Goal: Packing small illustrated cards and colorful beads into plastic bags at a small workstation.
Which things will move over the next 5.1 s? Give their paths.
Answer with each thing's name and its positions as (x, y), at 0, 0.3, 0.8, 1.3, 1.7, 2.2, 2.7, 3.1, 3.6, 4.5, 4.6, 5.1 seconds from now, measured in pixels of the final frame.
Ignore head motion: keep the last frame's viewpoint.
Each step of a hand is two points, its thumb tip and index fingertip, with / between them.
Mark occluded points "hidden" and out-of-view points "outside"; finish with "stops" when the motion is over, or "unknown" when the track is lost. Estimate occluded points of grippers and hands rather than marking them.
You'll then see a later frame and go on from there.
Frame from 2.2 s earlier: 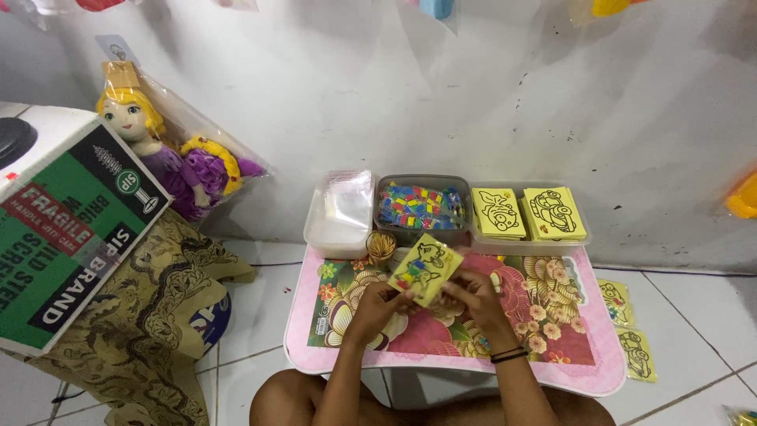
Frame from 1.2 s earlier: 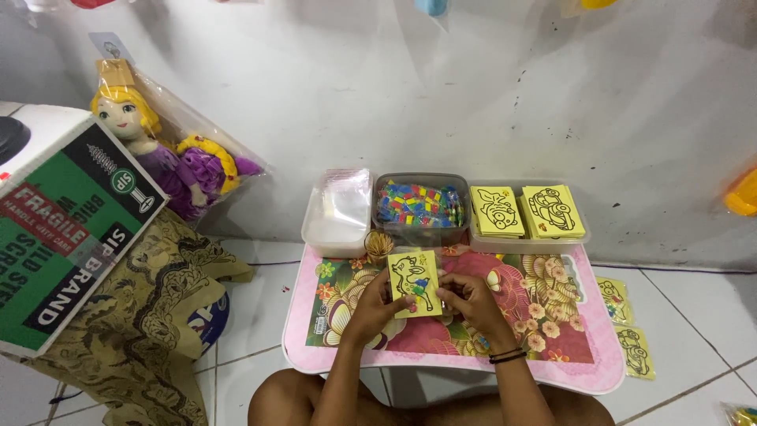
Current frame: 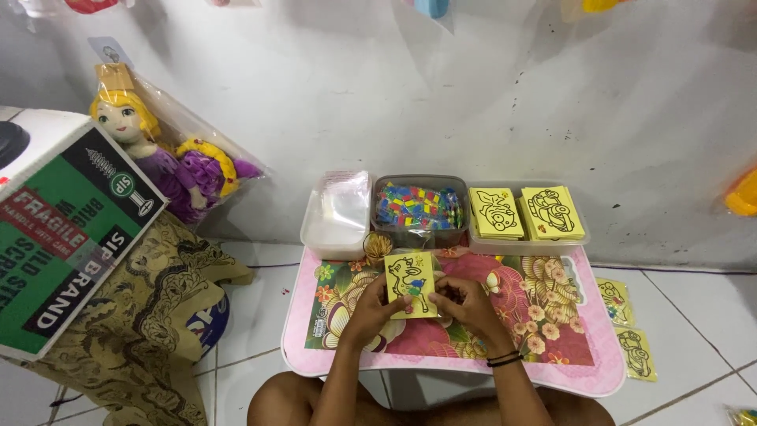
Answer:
bagged yellow horse card with beads: (412, 285) (412, 288) (412, 284) (415, 291) (420, 300) (422, 301) (423, 298) (422, 300) (424, 304) stops
left hand: (409, 301)/(409, 276) (408, 299)/(409, 278) (409, 295)/(407, 275) (402, 286)/(409, 274) (408, 294)/(412, 303) (408, 292)/(408, 306) (401, 283)/(399, 264) (402, 287)/(397, 257) (406, 294)/(406, 264) (405, 290)/(407, 269) (406, 290)/(406, 270) (399, 283)/(407, 290)
right hand: (431, 298)/(435, 300) (424, 312)/(436, 309) (444, 285)/(434, 287) (428, 307)/(438, 306) (445, 283)/(452, 252) (439, 288)/(441, 268) (438, 286)/(437, 276) (438, 288)/(441, 262) (439, 288)/(440, 267) (442, 287)/(444, 278) (443, 286)/(445, 279) (447, 281)/(452, 282)

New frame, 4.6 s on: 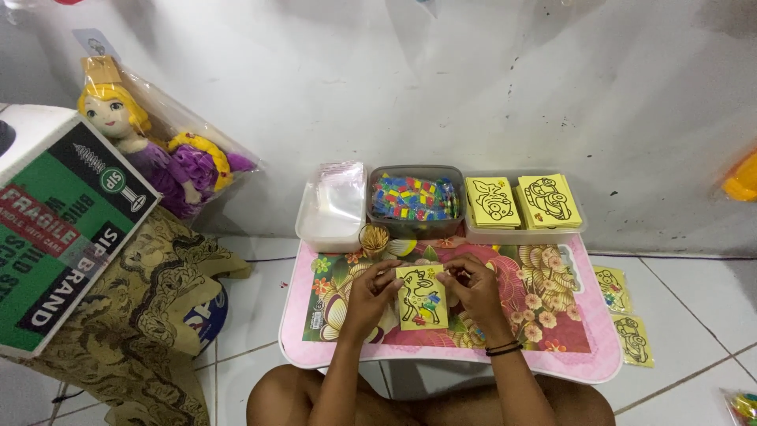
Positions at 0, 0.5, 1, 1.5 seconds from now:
bagged yellow horse card with beads: (422, 297) (425, 295) (425, 295) (427, 278)
left hand: (402, 282)/(401, 262) (395, 275)/(403, 281) stops
right hand: (439, 277)/(441, 270) (443, 272)/(448, 273) (443, 272)/(448, 271) (446, 267)/(450, 258)

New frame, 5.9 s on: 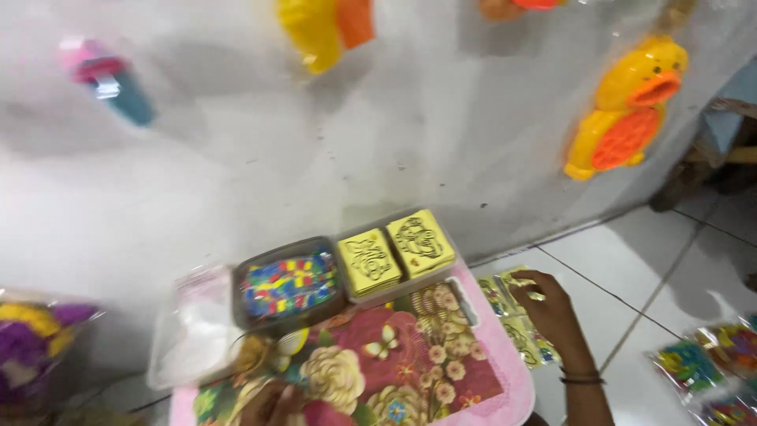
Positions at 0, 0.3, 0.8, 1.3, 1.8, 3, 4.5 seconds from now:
small clear plastic bag: hidden hidden hidden hidden (161, 357) (308, 404) (319, 411)
left hand: (289, 394)/(296, 396) (292, 400)/(298, 399) (258, 422)/(262, 416) (246, 407)/(253, 407) (245, 402)/(252, 404) (291, 381)/(296, 381) (308, 390)/(317, 394)
right hand: (514, 293)/(514, 279) (430, 355)/(428, 327) outside (181, 379)/(177, 357) (162, 363)/(163, 359) (355, 395)/(336, 385) (337, 371)/(334, 377)

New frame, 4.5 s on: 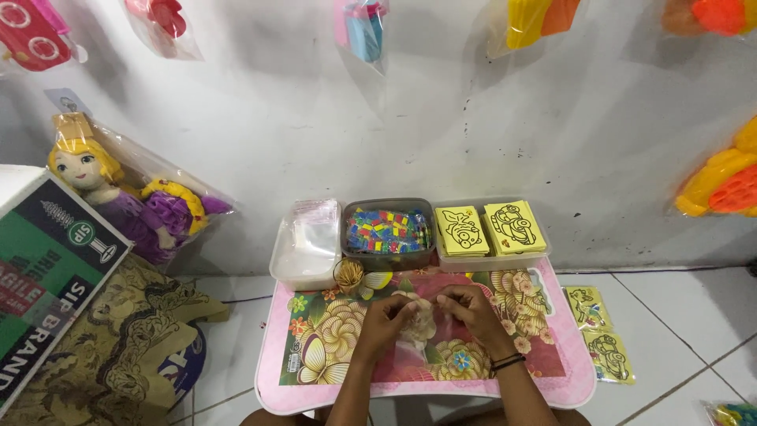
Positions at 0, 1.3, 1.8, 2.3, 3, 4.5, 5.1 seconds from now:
yellow fish picture card: (461, 230) (461, 230) (459, 228) (486, 269) (462, 283) (465, 315) (462, 300)
left hand: (415, 307)/(418, 314) (418, 306)/(418, 310) (417, 305)/(417, 308) (417, 304)/(418, 308) (427, 314)/(426, 316) (385, 287)/(419, 299) (390, 286)/(416, 307)
right hand: (439, 301)/(434, 306) (468, 257)/(461, 233) (481, 244)/(463, 229) (509, 268)/(503, 262) (489, 274)/(481, 272) (486, 308)/(479, 307) (509, 308)/(472, 292)

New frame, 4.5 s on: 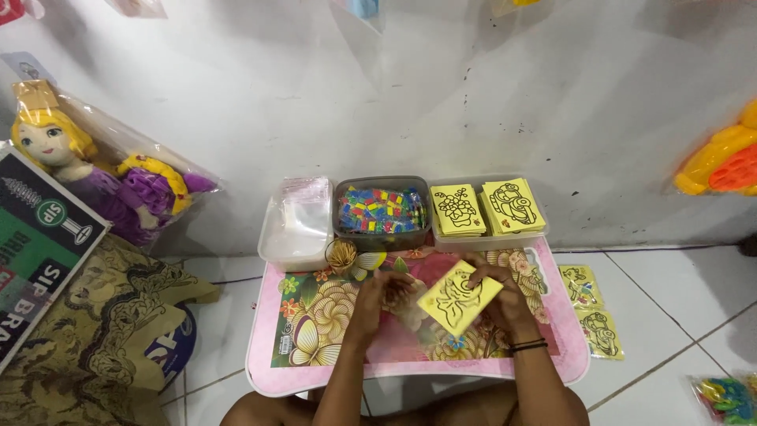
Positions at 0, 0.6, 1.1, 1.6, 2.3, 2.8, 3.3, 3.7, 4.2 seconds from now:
small clear plastic bag: (403, 302) (404, 299) (402, 305) (373, 326) (366, 364) (381, 344) (408, 282) (405, 309) (401, 312)
yellow fish picture card: (459, 297) (456, 283) (452, 274) (453, 277) (415, 313) (410, 312) (444, 278) (458, 264) (467, 249)
left hand: (377, 270)/(412, 282) (382, 268)/(409, 290) (389, 278)/(400, 326) (395, 290)/(387, 344) (361, 240)/(390, 301) (372, 217)/(414, 252) (402, 270)/(410, 274) (403, 291)/(395, 306) (400, 293)/(401, 299)
right hand: (480, 291)/(474, 289) (504, 291)/(467, 274) (487, 268)/(466, 263) (481, 275)/(464, 271) (425, 301)/(444, 323) (411, 315)/(412, 316) (450, 280)/(446, 280) (473, 281)/(463, 263) (466, 280)/(479, 249)

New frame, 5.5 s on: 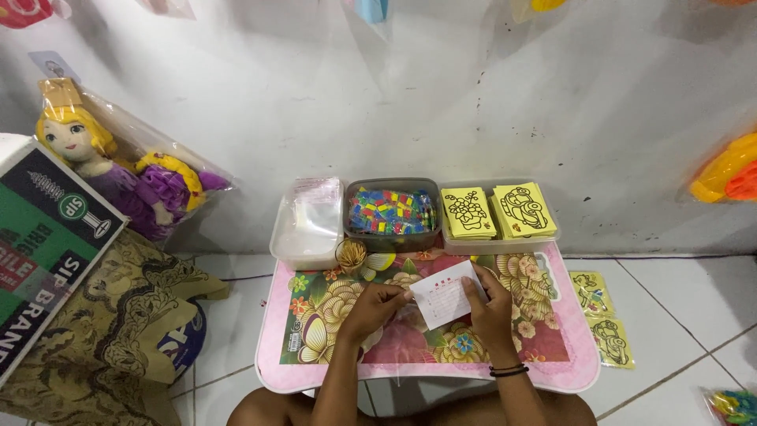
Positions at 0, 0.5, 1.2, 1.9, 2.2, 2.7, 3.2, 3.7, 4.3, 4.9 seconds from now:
small clear plastic bag: (408, 317) (409, 313) (423, 283) (432, 289) (432, 286) (421, 288) (419, 280) (428, 284) (419, 287) (413, 288)
yellow fish picture card: (448, 295) (447, 302) (442, 281) (433, 289) (427, 285) (409, 288) (405, 282) (415, 288) (407, 291) (407, 290)
left hand: (409, 296)/(407, 313) (394, 298)/(413, 298) (374, 267)/(396, 263) (408, 290)/(415, 283) (403, 289)/(409, 289) (403, 289)/(407, 293) (398, 281)/(401, 290) (396, 290)/(404, 295) (389, 293)/(397, 290) (388, 290)/(394, 283)
right hand: (465, 283)/(467, 266) (459, 297)/(457, 273) (470, 297)/(462, 291) (453, 287)/(460, 279) (452, 289)/(457, 279) (448, 295)/(443, 289) (463, 282)/(457, 279) (462, 279)/(457, 286) (480, 272)/(479, 262) (412, 209)/(410, 201)

